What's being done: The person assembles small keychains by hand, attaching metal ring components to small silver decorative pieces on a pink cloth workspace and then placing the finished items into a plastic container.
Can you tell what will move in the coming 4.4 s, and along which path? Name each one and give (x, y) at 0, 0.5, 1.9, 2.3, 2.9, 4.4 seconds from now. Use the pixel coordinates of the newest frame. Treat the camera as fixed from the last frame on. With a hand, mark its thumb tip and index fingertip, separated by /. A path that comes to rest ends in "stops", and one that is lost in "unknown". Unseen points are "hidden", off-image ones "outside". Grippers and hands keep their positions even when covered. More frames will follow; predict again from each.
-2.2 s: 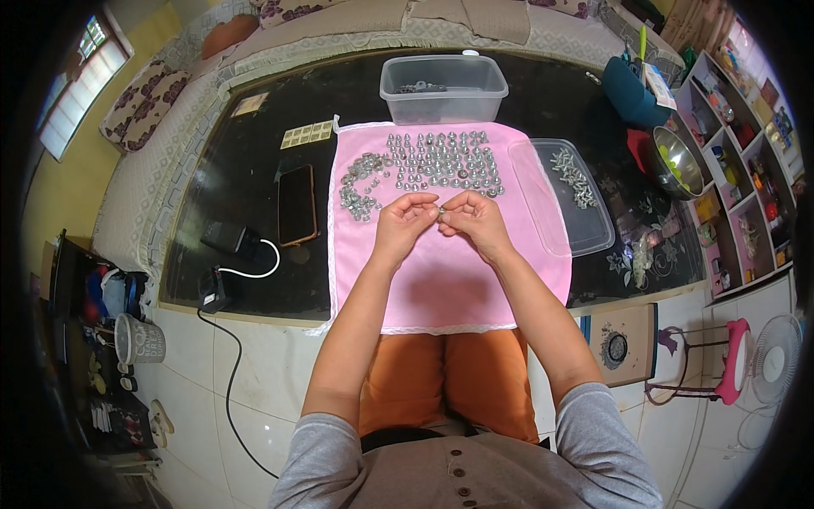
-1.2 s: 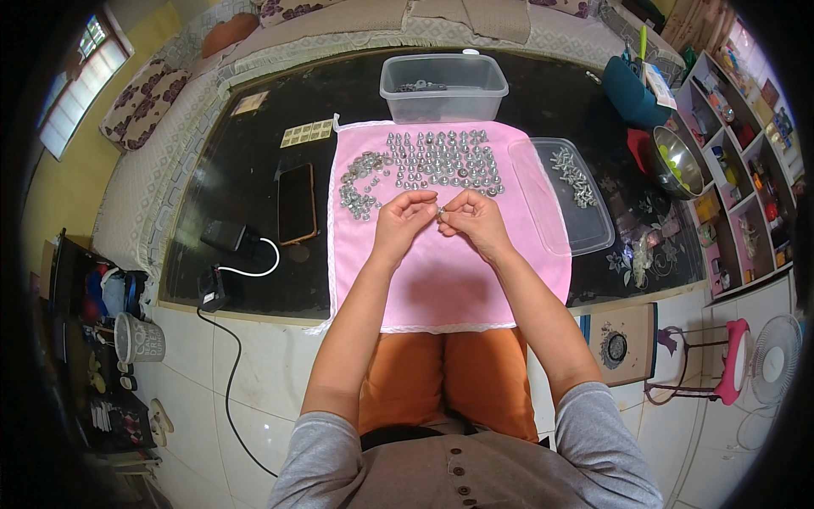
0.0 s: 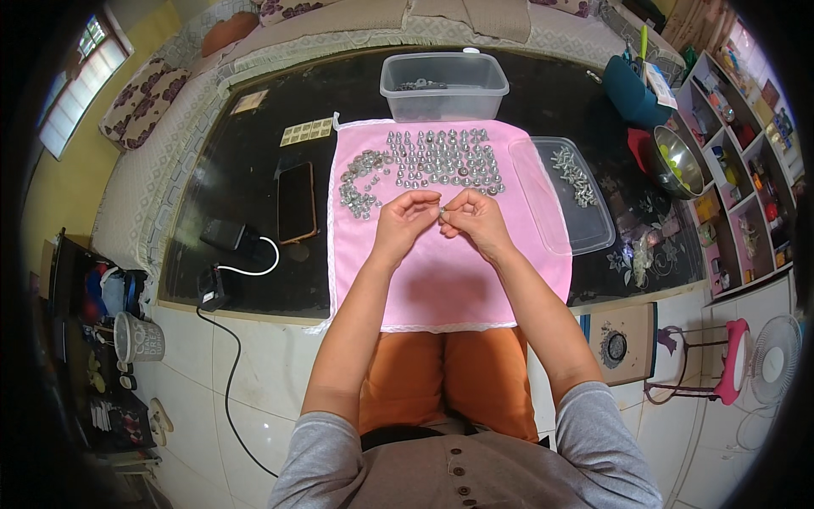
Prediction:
small silver bolt with washer and nut: (441, 211) (441, 213) (439, 210) (439, 210) (438, 209) (467, 188)
left hand: (436, 213)/(436, 197) (437, 214)/(437, 198) (435, 212)/(434, 196) (435, 211)/(435, 196) (434, 210)/(434, 196) (458, 187)/(459, 179)

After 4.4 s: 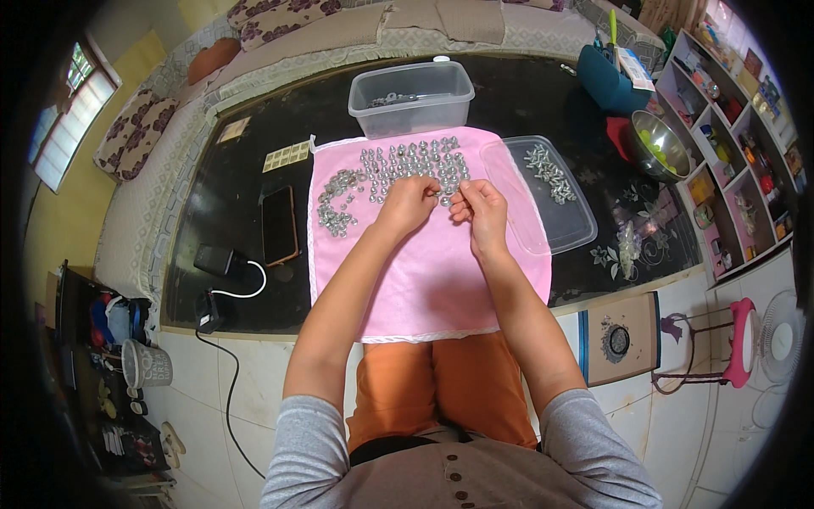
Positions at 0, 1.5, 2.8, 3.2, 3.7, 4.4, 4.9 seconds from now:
left hand: (433, 197)/(433, 189) (418, 236)/(419, 230) (342, 194)/(339, 187) (395, 220)/(396, 217) (414, 228)/(416, 222) (394, 231)/(391, 217) (359, 224)/(356, 217)
right hand: (465, 182)/(462, 193) (538, 167)/(538, 164) (431, 219)/(432, 213) (424, 231)/(424, 226) (422, 230)/(423, 226) (427, 223)/(429, 218) (425, 226)/(428, 220)

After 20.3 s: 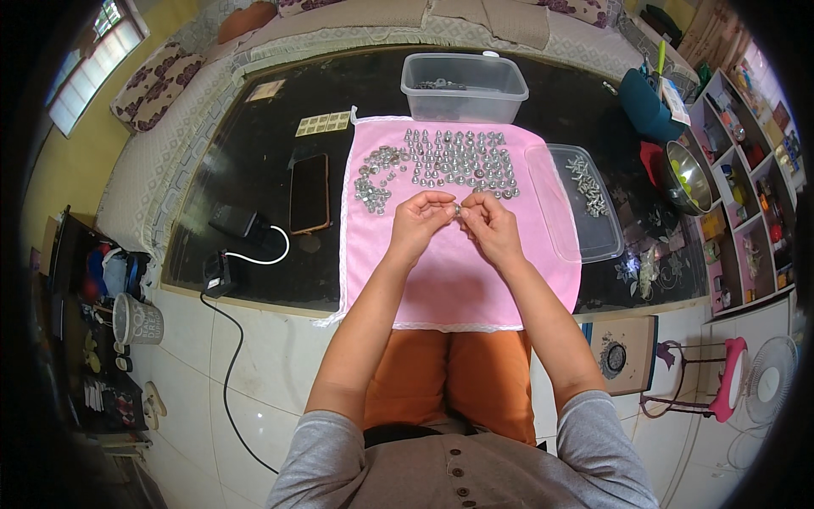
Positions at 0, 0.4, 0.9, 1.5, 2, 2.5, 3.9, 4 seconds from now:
small silver bolt: (458, 209) (458, 209) (458, 208) (459, 208) (458, 207) (456, 209) (469, 183) (468, 183)
right hand: (463, 212)/(465, 212) (462, 212)/(465, 212) (462, 211)/(464, 211) (462, 213)/(465, 214) (463, 213)/(465, 214) (502, 188)/(495, 193) (506, 182)/(498, 187) unknown

